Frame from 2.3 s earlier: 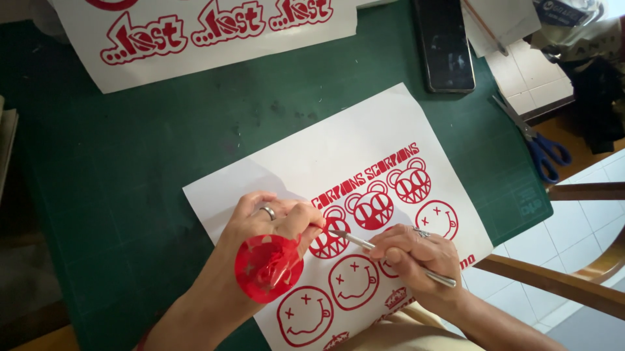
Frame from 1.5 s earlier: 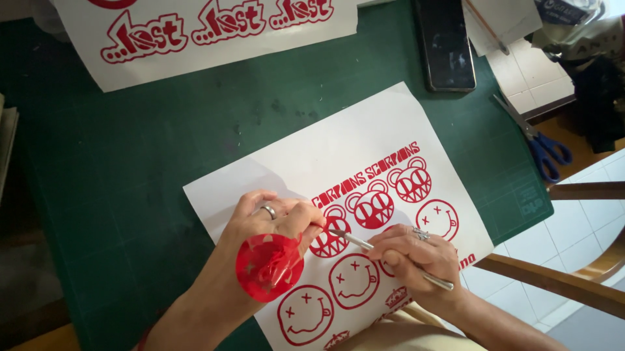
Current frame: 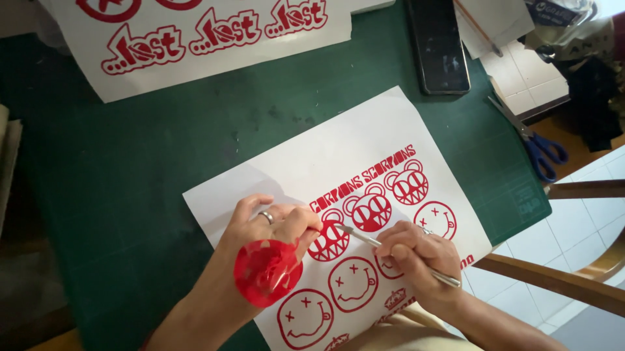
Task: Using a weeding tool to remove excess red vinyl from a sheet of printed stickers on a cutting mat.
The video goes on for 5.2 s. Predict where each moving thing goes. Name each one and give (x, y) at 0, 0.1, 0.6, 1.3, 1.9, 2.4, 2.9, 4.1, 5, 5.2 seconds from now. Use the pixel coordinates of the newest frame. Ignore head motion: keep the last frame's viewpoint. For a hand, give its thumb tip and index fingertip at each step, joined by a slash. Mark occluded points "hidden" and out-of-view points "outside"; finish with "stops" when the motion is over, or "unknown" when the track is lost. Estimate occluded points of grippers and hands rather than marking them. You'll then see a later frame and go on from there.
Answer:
silver craft knife: (396, 254) (397, 254) (394, 252) (404, 255) (403, 253) (430, 205) (380, 220) (382, 216) (384, 217) (391, 212)
wad of red vinyl scraps: (267, 272) (267, 274) (268, 275) (273, 281) (242, 282) (187, 232) (217, 240) (247, 276) (264, 307) (264, 310)
left hand: (318, 256)/(316, 219) (319, 252)/(316, 225) (320, 259)/(318, 226) (324, 267)/(326, 229) (307, 234)/(301, 225) (282, 218)/(273, 195) (308, 246)/(306, 217) (332, 272)/(325, 194) (340, 274)/(344, 214) (338, 273)/(344, 213)
right hand: (395, 247)/(383, 254) (395, 243)/(381, 253) (389, 243)/(377, 250) (404, 246)/(385, 254) (400, 247)/(383, 251) (439, 218)/(410, 192) (343, 245)/(350, 241) (351, 231)/(359, 234) (356, 228)/(357, 231) (354, 228)/(361, 224)

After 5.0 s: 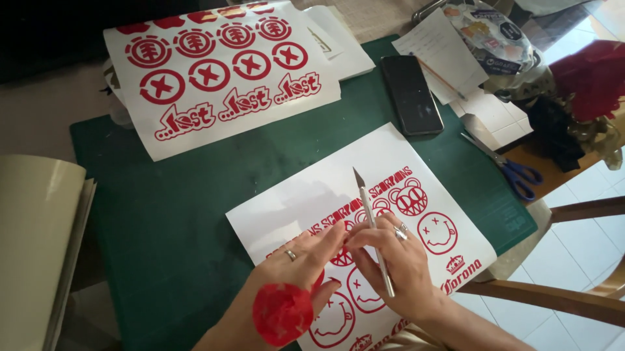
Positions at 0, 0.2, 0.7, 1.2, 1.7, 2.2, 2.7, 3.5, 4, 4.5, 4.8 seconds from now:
silver craft knife: (374, 232) (380, 228) (374, 242) (397, 236) (393, 224) (387, 246) (388, 251) (370, 264) (319, 292) (387, 284) (381, 295)
wad of red vinyl scraps: (282, 313) (283, 315) (270, 294) (261, 288) (266, 286) (267, 290) (260, 289) (269, 301) (288, 309) (269, 291) (275, 300)
left hand: (344, 285)/(341, 230) (343, 284)/(341, 229) (339, 296)/(328, 217) (338, 290)/(347, 238) (338, 294)/(332, 264) (337, 296)/(328, 252) (332, 274)/(323, 222) (346, 284)/(312, 209) (319, 263)/(321, 228) (310, 278)/(295, 221) (315, 308)/(297, 227)
right hand: (353, 244)/(354, 245) (352, 245)/(357, 239) (354, 258)/(353, 259) (371, 247)/(375, 253) (361, 246)/(366, 235) (365, 258)/(362, 255) (368, 265)/(365, 271) (352, 289)/(350, 289) (297, 304)/(299, 305) (396, 310)/(362, 280) (368, 299)/(364, 291)

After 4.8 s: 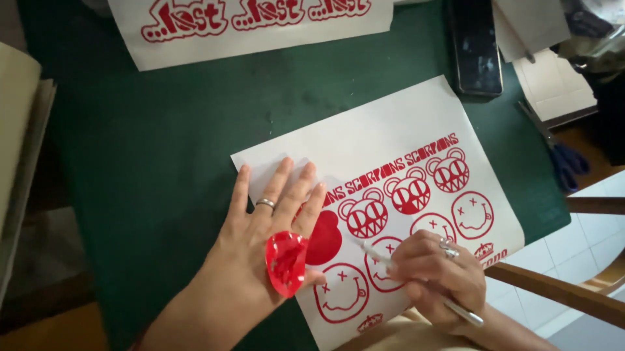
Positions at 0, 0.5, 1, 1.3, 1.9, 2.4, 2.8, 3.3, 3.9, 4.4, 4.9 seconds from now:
silver craft knife: (420, 283) (416, 267) (408, 256) (417, 242) (408, 246) stops
wad of red vinyl scraps: (286, 262) (283, 262) (278, 258) (273, 258) (277, 250) (287, 255) (292, 251) (287, 247) stops
left hand: (327, 276)/(324, 184) (318, 264)/(318, 189) (313, 262)/(314, 184) (309, 257)/(313, 185) (319, 216)/(324, 176) (324, 219)/(334, 182) (328, 220)/(334, 182) (327, 222)/(330, 182) (321, 221)/(332, 191) (321, 221)/(331, 194) (327, 224)/(334, 217)
right hand: (406, 286)/(396, 272) (418, 263)/(408, 267) (407, 256)/(395, 260) (427, 232)/(404, 248) (405, 237)/(397, 252) (403, 238)/(395, 253) (398, 240)/(387, 254) stops

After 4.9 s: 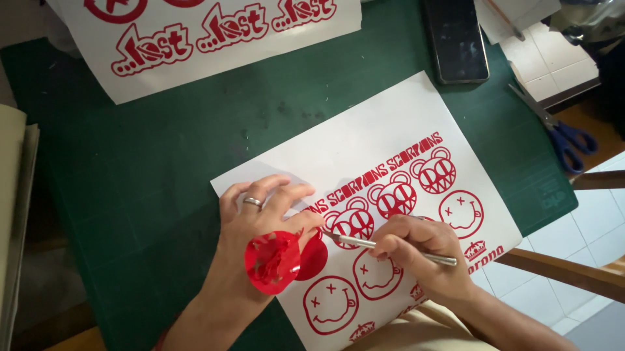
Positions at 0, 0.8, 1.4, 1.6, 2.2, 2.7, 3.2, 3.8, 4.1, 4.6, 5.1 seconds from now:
silver craft knife: (390, 248) (388, 250) (387, 250) (386, 249) (385, 248) (384, 250) (398, 252) (400, 250) (409, 225) (422, 249) (406, 251)
wad of red vinyl scraps: (272, 261) (265, 261) (226, 242) (231, 243) (268, 258) (269, 260) (241, 244) stops
left hand: (312, 230)/(318, 223) (313, 233)/(312, 220) (297, 223)/(297, 224) (306, 229)/(293, 218) (317, 250)/(311, 222) (320, 260)/(315, 223) (302, 225)/(304, 218) (306, 248)/(306, 236) (301, 247)/(308, 230) (319, 244)/(328, 221) (310, 257)/(349, 226)
right hand: (383, 239)/(374, 253) (383, 244)/(373, 255) (380, 244)/(373, 254) (379, 243)/(371, 253) (374, 244)/(368, 250) (374, 249)/(367, 251) (391, 242)/(383, 258) (400, 238)/(393, 257) (416, 217)/(406, 232) (397, 257)/(379, 237) (368, 233)/(361, 224)

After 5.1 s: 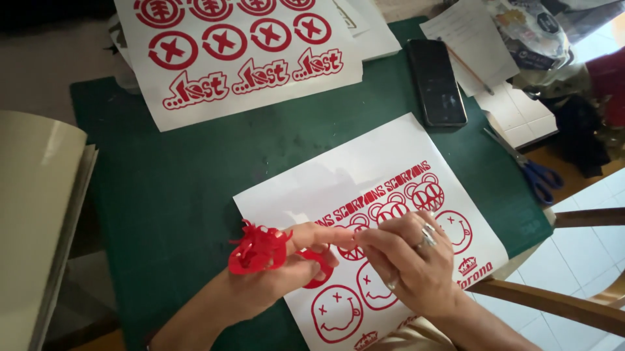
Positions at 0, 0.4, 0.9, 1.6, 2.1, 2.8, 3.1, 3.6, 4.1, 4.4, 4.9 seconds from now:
silver craft knife: (400, 258) (406, 255) (385, 260) (379, 298) (423, 295) (398, 287) (400, 284) (403, 283) (401, 284) (398, 281) (403, 269)
wad of red vinyl scraps: (259, 250) (263, 259) (283, 281) (289, 277) (295, 287) (295, 287) (276, 266) (262, 260) (255, 254) (255, 259) (241, 256)
left hand: (317, 266)/(352, 239) (332, 270)/(347, 206) (348, 281)/(343, 206) (333, 251)/(333, 196) (316, 263)/(337, 210) (327, 294)/(323, 217) (314, 255)/(298, 192) (294, 238)/(287, 189) (287, 237)/(284, 185) (288, 231)/(288, 182) (298, 229)/(291, 177)
right hand: (368, 243)/(362, 235) (366, 249)/(359, 246) (345, 243)/(343, 236) (320, 288)/(322, 278) (372, 273)/(359, 254) (396, 283)/(390, 287) (396, 277)/(394, 286) (401, 271)/(399, 286) (394, 275)/(392, 286) (390, 272)/(388, 285) (415, 249)/(405, 273)

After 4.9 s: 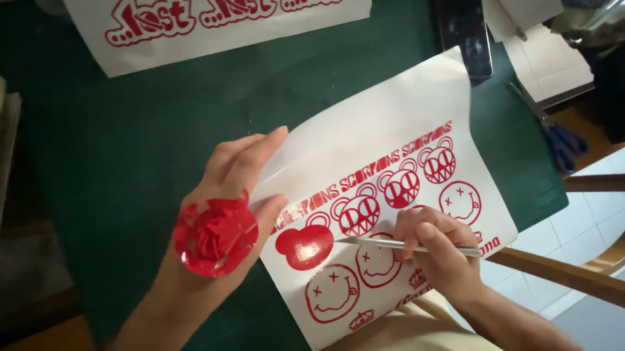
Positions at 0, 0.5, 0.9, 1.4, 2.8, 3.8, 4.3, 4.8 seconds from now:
wad of red vinyl scraps: (216, 236) (226, 230) (269, 259) (278, 254) (274, 251) (276, 246) (275, 244) (270, 243)
left hand: (285, 201)/(276, 138) (266, 194)/(259, 137) (317, 236)/(323, 180) (324, 241)/(322, 175) (323, 238)/(318, 176) (319, 235)/(314, 176) stops
right hand: (423, 225)/(409, 251) (406, 233)/(398, 257) (407, 231)/(398, 256) (403, 235)/(392, 256) (404, 232)/(393, 255) (405, 230)/(394, 254) (406, 233)/(390, 251) (411, 232)/(394, 255)

